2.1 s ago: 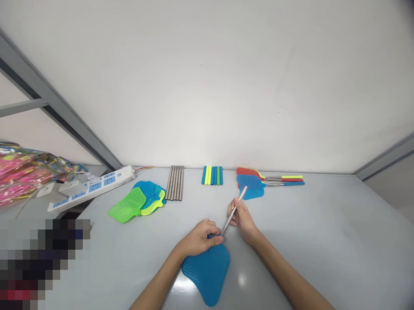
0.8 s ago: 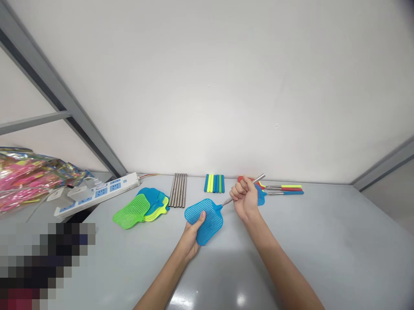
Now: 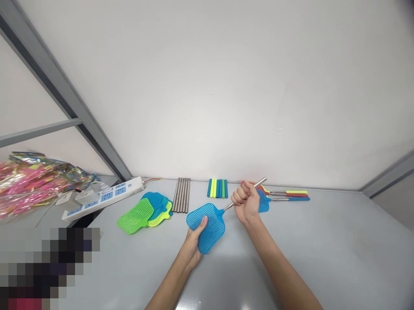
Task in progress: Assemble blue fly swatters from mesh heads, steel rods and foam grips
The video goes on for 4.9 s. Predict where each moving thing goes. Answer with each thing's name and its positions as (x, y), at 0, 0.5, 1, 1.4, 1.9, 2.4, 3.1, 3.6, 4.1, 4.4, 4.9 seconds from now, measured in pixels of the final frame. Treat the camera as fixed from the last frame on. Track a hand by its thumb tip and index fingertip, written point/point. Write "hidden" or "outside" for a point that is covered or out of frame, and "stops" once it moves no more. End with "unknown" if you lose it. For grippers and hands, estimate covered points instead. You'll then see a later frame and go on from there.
blue mesh swatter head: (206, 226) (205, 222) (194, 213) (179, 224) (142, 194) (118, 174) (112, 166) (116, 166) (126, 167) (129, 168) (114, 176)
telescopic steel rod: (245, 194) (246, 196) (239, 199) (224, 207) (203, 180) (193, 167) (188, 168) (190, 169) (196, 173) (198, 173) (195, 177)
blue foam grip: (226, 189) (226, 189) (226, 189) (226, 189) (226, 189) (226, 189) (226, 187) (235, 175) (242, 179) stops
left hand: (207, 219)/(207, 212) (201, 215)/(207, 209) (190, 214)/(193, 208) (206, 217)/(208, 204) (179, 177)/(195, 179) (174, 160)/(189, 164) (169, 160)/(184, 164) (170, 160)/(184, 167) (177, 163)/(190, 170) (178, 163)/(190, 171) (170, 166)/(186, 174)
right hand: (245, 181)/(249, 196) (265, 172)/(269, 183) (260, 183)/(265, 195) (247, 187)/(249, 199) (242, 180)/(232, 182) (232, 187)/(227, 187) (225, 193)/(223, 197) (246, 178)/(238, 179) (255, 172)/(248, 182) (258, 171)/(250, 181) (261, 171)/(249, 179)

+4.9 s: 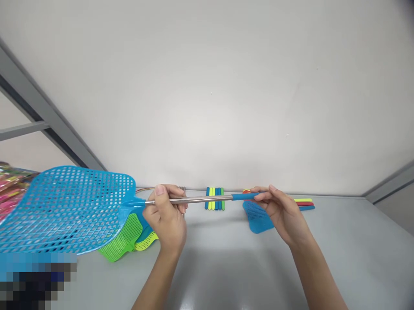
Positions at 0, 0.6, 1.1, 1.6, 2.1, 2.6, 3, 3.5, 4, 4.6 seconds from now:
blue mesh swatter head: (71, 213) (107, 208) (119, 207) (121, 202) (156, 160) (181, 152) (175, 148) (177, 158) (160, 158) (150, 173)
telescopic steel rod: (194, 200) (203, 203) (207, 203) (206, 204) (198, 206) (190, 222) (194, 220) (202, 214) (204, 205) (223, 199)
blue foam grip: (250, 196) (250, 204) (251, 204) (249, 207) (229, 241) (197, 266) (207, 266) (220, 255) (234, 236) (273, 219)
left hand: (161, 187)/(182, 196) (185, 188)/(201, 199) (191, 189)/(207, 200) (193, 188)/(208, 200) (181, 179)/(195, 178) (185, 178)/(191, 186) (181, 179)/(188, 190) (187, 183)/(192, 191) (184, 180)/(193, 183) (187, 184)/(192, 179)
right hand: (273, 187)/(260, 198) (267, 191)/(254, 201) (267, 192)/(254, 199) (260, 197)/(245, 199) (228, 246)/(224, 247) (198, 244)/(192, 281) (214, 239)/(203, 282) (220, 233)/(226, 270) (228, 221)/(237, 246) (299, 202)/(245, 206)

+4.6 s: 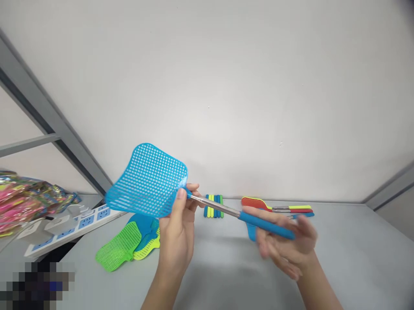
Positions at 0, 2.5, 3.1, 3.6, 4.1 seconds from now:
blue mesh swatter head: (150, 182) (194, 252) (200, 235) (202, 237) (199, 240)
telescopic steel rod: (217, 206) (283, 243) (279, 236) stops
blue foam grip: (267, 226) (333, 242) (333, 241) (337, 236) (336, 238)
right hand: (289, 209)/(240, 212) (331, 220)/(322, 241) (332, 221)/(323, 242) (326, 215)/(316, 236) (324, 216)/(316, 237)

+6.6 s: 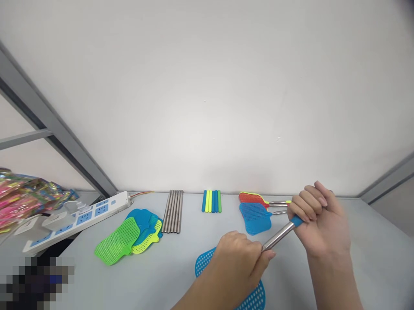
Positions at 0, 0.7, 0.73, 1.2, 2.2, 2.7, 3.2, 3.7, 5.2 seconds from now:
blue mesh swatter head: (230, 280) (225, 281) (225, 281) (206, 250) (198, 251) (200, 243) (197, 242) (196, 244) (194, 188)
telescopic steel rod: (277, 237) (272, 236) (272, 236) (260, 220) (255, 218) (262, 218) (261, 219) (261, 218) (254, 200)
blue foam grip: (309, 209) (305, 206) (305, 205) (305, 193) (293, 201) (309, 204) (310, 204) (311, 202) (306, 213)
left hand: (270, 253)/(256, 272) (265, 250)/(253, 271) (265, 249)/(252, 270) (252, 233)/(239, 247) (236, 229)/(243, 238) (237, 228)/(240, 241) (235, 229)/(233, 242) (234, 230)/(233, 242) (246, 217)/(245, 242)
right hand: (320, 187)/(326, 208) (317, 187)/(317, 209) (316, 187)/(316, 208) (271, 198)/(263, 210) (236, 220)/(243, 233) (237, 216)/(248, 232) (240, 216)/(250, 231) (243, 214)/(253, 230) (249, 193)/(247, 206)

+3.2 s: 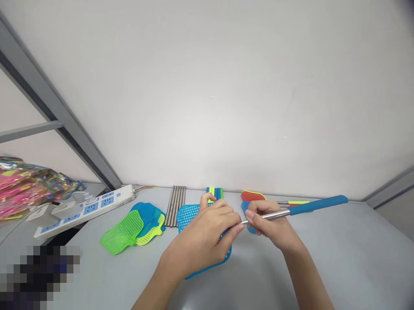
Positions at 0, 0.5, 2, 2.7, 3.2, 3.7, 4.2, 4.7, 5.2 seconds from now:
blue mesh swatter head: (202, 237) (201, 238) (200, 184) (172, 215) (166, 228) (158, 221) (156, 209) (149, 200) (168, 195)
telescopic steel rod: (267, 217) (267, 216) (260, 198) (251, 215) (255, 216) (254, 213) (251, 206) (248, 204) (245, 199)
blue foam grip: (318, 204) (320, 203) (314, 214) (306, 219) (317, 213) (322, 213) (321, 209) (328, 211) (318, 207)
left hand: (241, 226)/(238, 238) (240, 226)/(237, 239) (252, 215)/(250, 239) (237, 202)/(230, 228) (236, 205)/(228, 232) (230, 202)/(217, 227) (225, 196)/(209, 214) (213, 190)/(199, 211) (222, 190)/(214, 209)
right hand: (245, 213)/(255, 228) (248, 211)/(258, 228) (254, 191)/(252, 204) (240, 205)/(250, 227) (247, 208)/(262, 227) (252, 206)/(269, 223) (257, 199)/(274, 216) (259, 198)/(276, 214) (256, 196)/(263, 214)

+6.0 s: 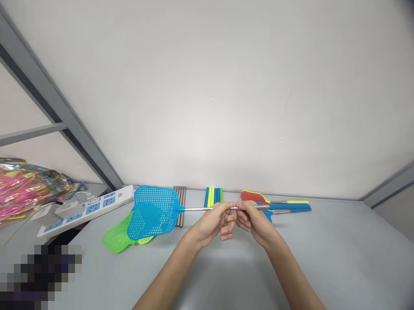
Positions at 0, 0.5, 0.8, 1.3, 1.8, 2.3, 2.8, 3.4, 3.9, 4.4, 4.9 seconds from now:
blue mesh swatter head: (154, 212) (161, 210) (154, 208) (153, 208) (152, 207) (149, 204) (132, 205) (117, 210) (117, 206) (121, 203) (114, 207)
telescopic steel rod: (228, 208) (229, 208) (228, 207) (228, 207) (229, 208) (230, 206) (217, 208) (214, 211) (220, 208) (221, 206) (213, 208)
blue foam grip: (289, 207) (288, 206) (292, 208) (291, 208) (295, 209) (302, 207) (289, 213) (291, 211) (311, 209) (310, 208) (302, 209)
left hand: (235, 203)/(229, 222) (235, 204)/(229, 217) (233, 203)/(223, 216) (230, 203)/(222, 216) (230, 204)/(222, 218) (224, 201)/(215, 214) (232, 203)/(231, 224) (233, 204)/(225, 222) (227, 201)/(218, 219) (224, 200)/(214, 216) (233, 201)/(229, 225)
right hand: (237, 204)/(248, 221) (238, 203)/(248, 218) (241, 203)/(253, 217) (242, 202)/(254, 217) (244, 204)/(257, 219) (251, 201)/(264, 215) (240, 204)/(251, 221) (240, 206)/(254, 224) (255, 204)/(271, 220) (257, 202)/(272, 216) (247, 203)/(259, 220)

